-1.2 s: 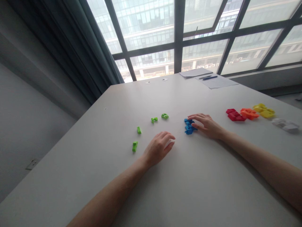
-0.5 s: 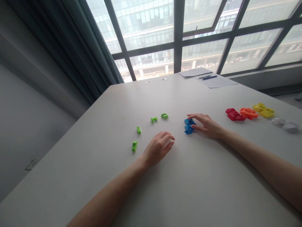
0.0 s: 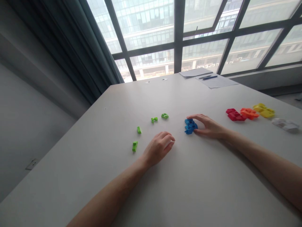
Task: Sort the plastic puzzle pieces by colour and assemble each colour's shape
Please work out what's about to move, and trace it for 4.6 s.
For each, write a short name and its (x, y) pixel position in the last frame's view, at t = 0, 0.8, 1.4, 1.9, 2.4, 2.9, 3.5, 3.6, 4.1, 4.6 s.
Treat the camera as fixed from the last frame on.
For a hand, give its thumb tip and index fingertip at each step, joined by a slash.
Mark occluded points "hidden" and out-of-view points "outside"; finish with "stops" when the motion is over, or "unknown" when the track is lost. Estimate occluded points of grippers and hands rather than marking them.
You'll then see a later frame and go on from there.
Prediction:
blue puzzle piece: (189, 131) (189, 131) (196, 135) (197, 135) (197, 135) (197, 135) (197, 135) (197, 135) (198, 134) (199, 132)
left hand: (172, 142)/(175, 143) (173, 142)/(175, 143) (173, 142)/(175, 143) (175, 145)/(178, 143) (180, 131)/(180, 123) (184, 129)/(186, 121) (187, 132)/(188, 121) (185, 131)/(188, 122) (185, 132)/(190, 125) (188, 134)/(195, 126)
right hand: (195, 130)/(187, 120) (190, 134)/(187, 131) (193, 137)/(193, 131) (198, 128)/(197, 125) (196, 128)/(196, 124) (196, 126)/(196, 124) (197, 123)/(204, 124) (197, 126)/(205, 126) (201, 137)/(202, 135) (204, 133)/(200, 131)

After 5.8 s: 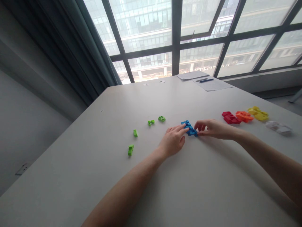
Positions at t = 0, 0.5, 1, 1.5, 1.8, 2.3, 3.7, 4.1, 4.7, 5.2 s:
blue puzzle assembly: (188, 127) (189, 128) (189, 128) (189, 128) (189, 128) (189, 128) (187, 130) (210, 137) (241, 134) (264, 131)
left hand: (184, 137)/(190, 129) (182, 135)/(187, 124) (175, 130)/(180, 124) (173, 141)/(175, 131) (160, 143)/(161, 134) (161, 144)/(163, 136) stops
right hand: (197, 134)/(196, 132) (197, 132)/(191, 121) (197, 121)/(191, 118) (199, 123)/(193, 121) (199, 123)/(193, 122) (198, 124)/(192, 122) (192, 135)/(178, 125) (215, 143)/(198, 130) unknown

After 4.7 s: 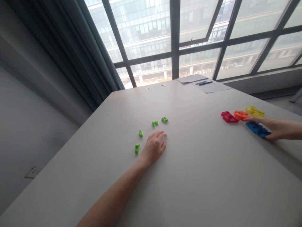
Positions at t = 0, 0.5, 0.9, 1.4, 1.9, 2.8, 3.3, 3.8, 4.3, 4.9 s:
blue puzzle assembly: (238, 131) (259, 128) (261, 128) (257, 128) stops
green rounded puzzle piece: (165, 120) (165, 120) (165, 120) (165, 120) (165, 120) (165, 120) (165, 120) (166, 120) (179, 129) (179, 128)
left hand: (164, 142)/(167, 135) (164, 142)/(167, 135) (164, 142)/(167, 135) (164, 142)/(167, 135) (162, 141)/(167, 136) (143, 133)/(141, 130) (144, 132)/(145, 127) (146, 133)/(146, 126) (142, 133)/(141, 128) (137, 148)/(139, 145)

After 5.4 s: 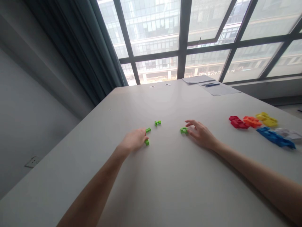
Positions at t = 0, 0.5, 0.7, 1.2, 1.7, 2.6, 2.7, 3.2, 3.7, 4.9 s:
green bar puzzle piece: (147, 143) (162, 137) (163, 138) (170, 141) (174, 144) (181, 137) (181, 137) (181, 138) (181, 138) hidden
left hand: (147, 138)/(145, 140) (164, 138)/(161, 136) (164, 141)/(162, 136) (169, 143)/(168, 141) (176, 148)/(172, 145) (176, 152)/(180, 144) (177, 152)/(180, 144) (177, 154)/(180, 144) (176, 152)/(179, 144) (175, 149)/(178, 146)
right hand: (188, 130)/(185, 124) (190, 131)/(185, 125) (190, 132)/(184, 125) (186, 133)/(182, 130) (179, 146)/(178, 144) (184, 137)/(180, 131) (185, 137)/(180, 131) (186, 138)/(180, 131) (186, 138)/(180, 131) (191, 137)/(182, 130)

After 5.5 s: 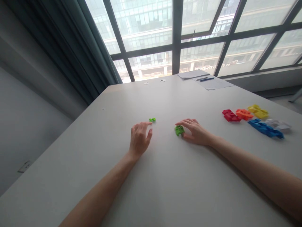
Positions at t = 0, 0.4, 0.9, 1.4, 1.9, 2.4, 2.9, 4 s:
green bar puzzle piece: (141, 128) (142, 128) (163, 136) (176, 133) (183, 134) stops
left hand: (151, 129)/(152, 125) (142, 129)/(140, 128) (163, 138)/(161, 137) (168, 143)/(166, 137) (169, 148)/(173, 139) (168, 146)/(171, 140) (167, 145)/(171, 139) (151, 127)/(151, 119)
right hand: (185, 133)/(176, 127) (185, 133)/(176, 126) (178, 137)/(174, 132) (180, 135)/(179, 133) (188, 134)/(188, 133) (185, 137)/(179, 125) (182, 136)/(178, 126) (188, 122)/(184, 116)

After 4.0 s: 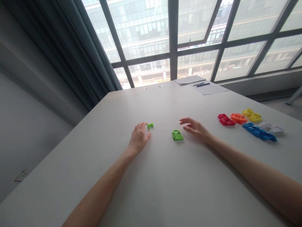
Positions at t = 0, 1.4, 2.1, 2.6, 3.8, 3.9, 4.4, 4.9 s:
green notched puzzle piece: (150, 125) (174, 133) (174, 133) (174, 133) (175, 133) (175, 133) hidden hidden
left hand: (149, 133)/(149, 124) (175, 137)/(172, 132) (174, 139)/(172, 131) (174, 138)/(171, 131) (174, 139)/(172, 136) (174, 139)/(172, 136) (174, 139)/(174, 133) (174, 142)/(176, 133)
right hand: (184, 127)/(180, 122) (178, 136)/(177, 134) (178, 136)/(178, 134) (179, 134)/(177, 133) (178, 137)/(174, 131) (178, 138)/(174, 130) (181, 134)/(178, 129) (186, 139)/(184, 136)

